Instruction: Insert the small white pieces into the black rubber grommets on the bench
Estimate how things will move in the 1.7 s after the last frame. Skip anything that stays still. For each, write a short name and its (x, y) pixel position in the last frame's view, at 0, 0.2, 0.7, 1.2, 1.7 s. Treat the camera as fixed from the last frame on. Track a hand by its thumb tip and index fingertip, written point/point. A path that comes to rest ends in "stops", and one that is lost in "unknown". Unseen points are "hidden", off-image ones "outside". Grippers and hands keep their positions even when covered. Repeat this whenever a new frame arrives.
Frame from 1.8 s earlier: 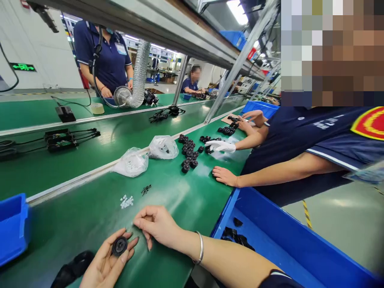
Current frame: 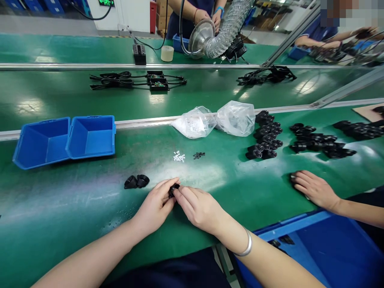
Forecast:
tiny dark metal spring: hidden hidden hidden (205, 155) (176, 186)
left hand: (172, 199)/(181, 180) (173, 197)/(181, 180) (178, 196)/(177, 179) stops
right hand: (180, 197)/(176, 195) (180, 195)/(174, 194) (208, 162)/(204, 163) (209, 155)/(206, 159) (181, 187)/(179, 188)

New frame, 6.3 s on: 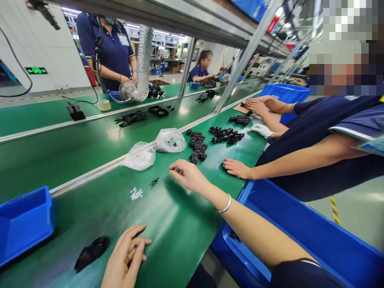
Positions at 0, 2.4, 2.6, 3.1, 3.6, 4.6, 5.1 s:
black rubber grommet: (100, 246) hidden (125, 238) (122, 235) (123, 236) (125, 231) (129, 230)
small white plastic piece: hidden (140, 192) (140, 194) (124, 234) (126, 235) (127, 231) (129, 230)
right hand: (173, 169)/(171, 169) (143, 193)/(144, 195) (142, 193)/(143, 197) (132, 233)/(128, 235) (132, 237)/(129, 238) (160, 179)/(158, 181) (159, 179)/(159, 181)

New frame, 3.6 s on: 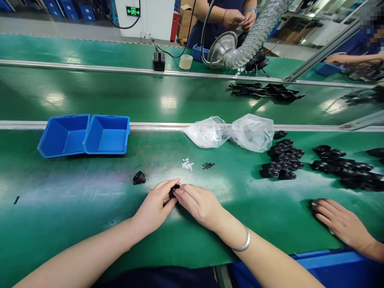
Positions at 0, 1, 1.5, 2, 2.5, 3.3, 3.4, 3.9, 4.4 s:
tiny dark metal spring: hidden (215, 163) (217, 164) (179, 187) (176, 190) hidden hidden hidden hidden
left hand: (172, 198)/(180, 181) (179, 195)/(178, 179) (176, 195)/(174, 179) (180, 198)/(180, 181) (178, 198)/(181, 182) (175, 195)/(176, 178) (176, 195)/(177, 178) (175, 195)/(177, 178) (179, 190)/(180, 181)
right hand: (180, 196)/(175, 194) (219, 164)/(216, 164) (218, 164)/(218, 166) (185, 189)/(182, 189) (181, 192)/(176, 191) (181, 197)/(170, 185) (184, 195)/(173, 183) (183, 197)/(171, 187) (192, 187)/(185, 174)

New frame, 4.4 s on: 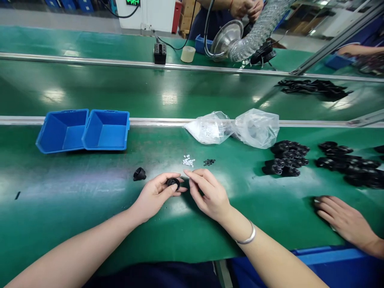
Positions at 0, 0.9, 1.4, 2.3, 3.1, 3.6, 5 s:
black rubber grommet: (173, 184) (176, 194) (330, 184) hidden hidden hidden hidden
black rubber grommet: (140, 174) (140, 174) (150, 176) (173, 182) (173, 180) (174, 183) (178, 188)
right hand: (193, 183)/(186, 171) (183, 199)/(179, 185) (335, 167)/(337, 173) (206, 169)/(201, 172) (197, 167)/(195, 168) stops

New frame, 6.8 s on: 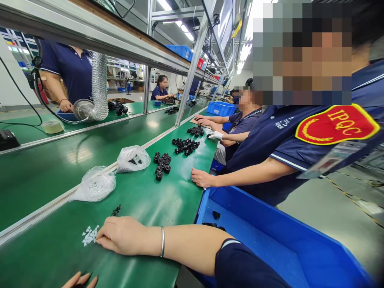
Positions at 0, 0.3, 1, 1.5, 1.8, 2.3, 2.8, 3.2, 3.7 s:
small white plastic piece: (96, 238) (90, 244) outside outside outside outside stops
right hand: (96, 246)/(100, 242) (93, 249)/(94, 248) outside outside (79, 286)/outside outside outside (121, 213)/(121, 216) (120, 215)/(120, 217)

